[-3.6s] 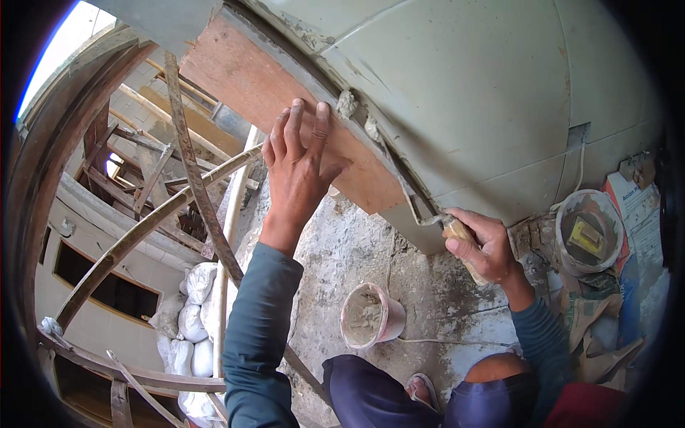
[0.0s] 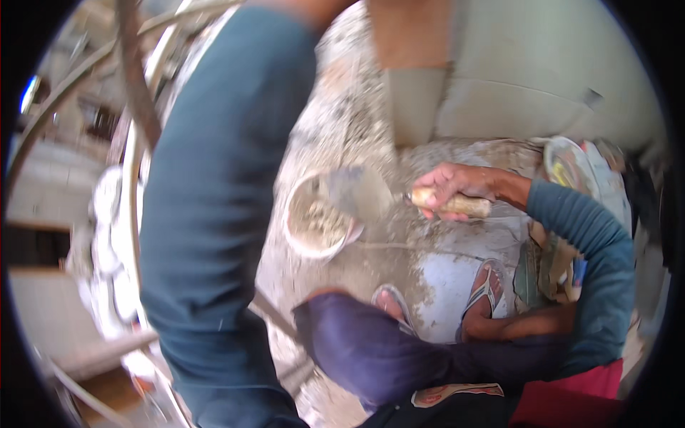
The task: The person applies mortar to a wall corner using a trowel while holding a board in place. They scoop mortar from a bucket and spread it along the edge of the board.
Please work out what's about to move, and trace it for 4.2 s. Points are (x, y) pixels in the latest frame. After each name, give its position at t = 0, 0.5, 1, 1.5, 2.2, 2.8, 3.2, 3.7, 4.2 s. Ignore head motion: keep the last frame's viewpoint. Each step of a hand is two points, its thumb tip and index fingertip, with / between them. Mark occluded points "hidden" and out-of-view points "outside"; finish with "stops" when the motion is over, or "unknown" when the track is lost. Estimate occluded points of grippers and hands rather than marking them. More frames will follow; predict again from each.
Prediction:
steel trowel with wooden handle: (377, 196) (553, 97) (441, 90) (435, 114) (454, 116) (450, 109) (444, 110) (436, 126) (447, 118)
left hand: outside (401, 3)/outside (413, 14)/outside (408, 15)/outside (410, 24)/outside (416, 39)/outside stops
right hand: (427, 198)/(415, 206) (591, 156)/(558, 135) (466, 136)/(459, 120) (472, 158)/(465, 139) (489, 152)/(472, 141) (491, 141)/(470, 131) (489, 138)/(466, 127) (479, 149)/(460, 141) (489, 136)/(465, 128)

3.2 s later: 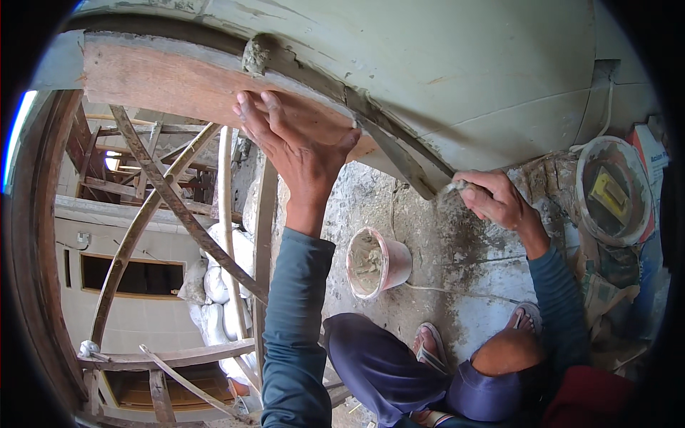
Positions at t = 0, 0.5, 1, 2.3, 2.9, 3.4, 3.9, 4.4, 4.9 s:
steel trowel with wooden handle: (416, 175) (424, 187) (427, 179) (401, 152) (409, 167) (413, 178) (417, 178) (424, 191) (415, 181)
right hand: (466, 192)/(454, 180) (471, 201)/(460, 190) (473, 186)/(457, 178) (437, 189)/(438, 169) (457, 185)/(449, 177) (456, 199)/(451, 188) (463, 187)/(451, 183) (469, 191)/(458, 190) (462, 178)/(450, 180)

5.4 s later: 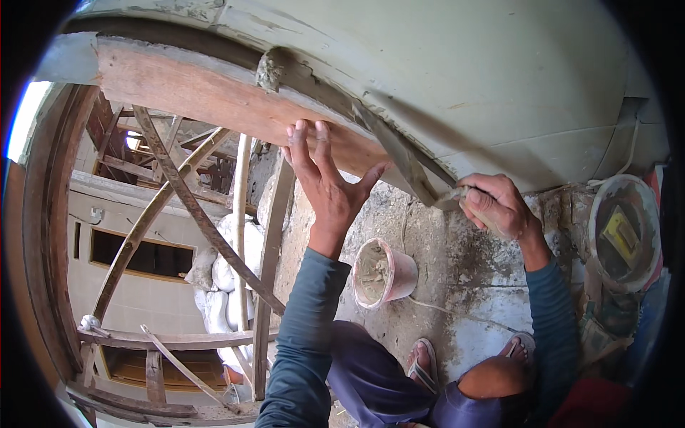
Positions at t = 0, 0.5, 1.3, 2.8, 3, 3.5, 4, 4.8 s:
steel trowel with wooden handle: (417, 180) (413, 149) (405, 136) (400, 124) (389, 133) (344, 120) (305, 121) (241, 78)
left hand: (376, 162)/(323, 119) (377, 164)/(328, 119) (345, 151)/(319, 113) (304, 119)/(251, 80) (302, 117)/(252, 77) (261, 103)/(206, 61) (251, 110)/(208, 65) (218, 89)/(162, 43)
right hand: (469, 190)/(455, 193) (463, 164)/(450, 172) (457, 148)/(445, 159) (446, 120)/(445, 144) (438, 131)/(438, 151) (396, 99)/(410, 129) (362, 107)/(382, 137) (290, 83)/(316, 90)

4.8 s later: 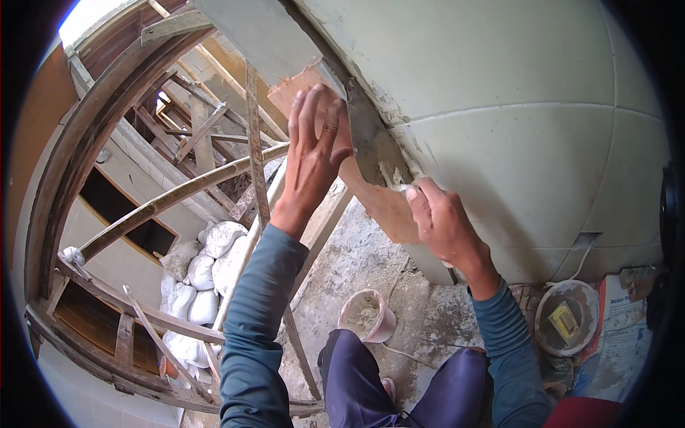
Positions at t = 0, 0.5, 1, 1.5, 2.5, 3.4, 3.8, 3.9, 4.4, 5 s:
steel trowel with wooden handle: (382, 163) (384, 175) (368, 144) (380, 150) (386, 165) (413, 243) (420, 233) (418, 241) (412, 228) (435, 223)
right hand: (416, 188)/(419, 193) (431, 183)/(430, 204) (405, 165)/(412, 181) (415, 167)/(419, 185) (424, 180)/(429, 199) (447, 258)/(446, 271) (446, 248)/(446, 257) (445, 259)/(444, 269) (451, 246)/(451, 248) (472, 217)/(495, 224)

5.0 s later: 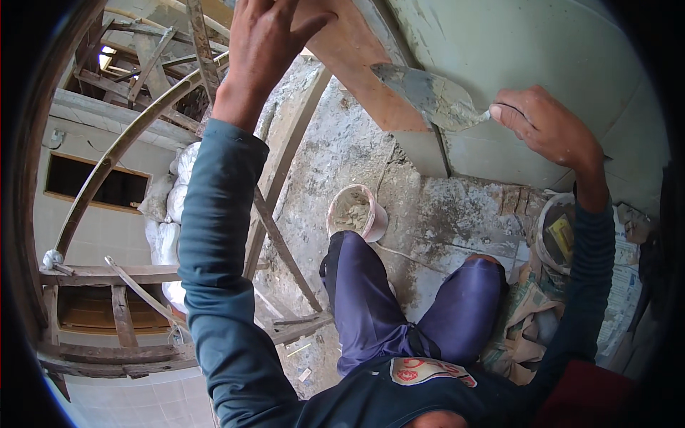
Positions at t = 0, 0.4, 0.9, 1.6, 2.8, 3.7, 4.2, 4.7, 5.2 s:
steel trowel with wooden handle: (447, 106) (465, 112) outside (447, 138) (438, 146) (440, 135) (430, 114) (420, 81) (407, 109)
left hand: (326, 14)/outside (342, 25)/outside (354, 36)/outside (337, 33)/outside (343, 43)/outside stops
right hand: (496, 104)/(518, 117) (507, 125)/(495, 138) outside/(476, 33) (475, 153)/(470, 159) (466, 150)/(464, 167) (469, 141)/(465, 160) (462, 122)/(460, 142) (445, 123)/(446, 114) (448, 135)/(446, 138)

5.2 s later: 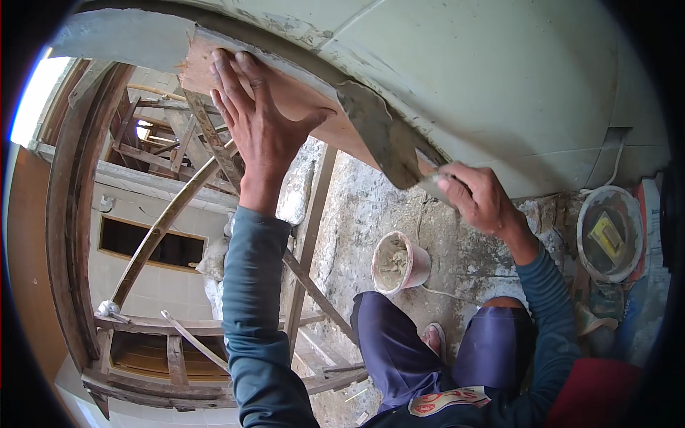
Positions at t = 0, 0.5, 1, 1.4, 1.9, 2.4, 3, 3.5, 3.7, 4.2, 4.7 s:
steel trowel with wooden handle: (397, 158) (424, 151) (374, 129) (390, 126) (405, 152) (477, 211) (404, 124) (338, 30) (319, 43) (344, 44) (389, 76)
left hand: (325, 107)/(243, 45) (326, 106)/(245, 41) (327, 106)/(249, 43) (328, 103)/(250, 39) (328, 108)/(249, 43) (333, 102)/(266, 46) (336, 109)/(300, 65) (356, 117)/(314, 69) (356, 115)/(325, 72) (359, 119)/(320, 64) (358, 123)/(318, 64)
right hand: (442, 174)/(445, 176) (456, 162)/(460, 175) (416, 151)/(426, 154) (432, 141)/(439, 155) (447, 160)/(455, 178) (504, 239)/(497, 237) (454, 152)/(452, 147) (377, 78)/(391, 65) (358, 84)/(372, 73) (390, 60)/(397, 71) (429, 89)/(423, 100)

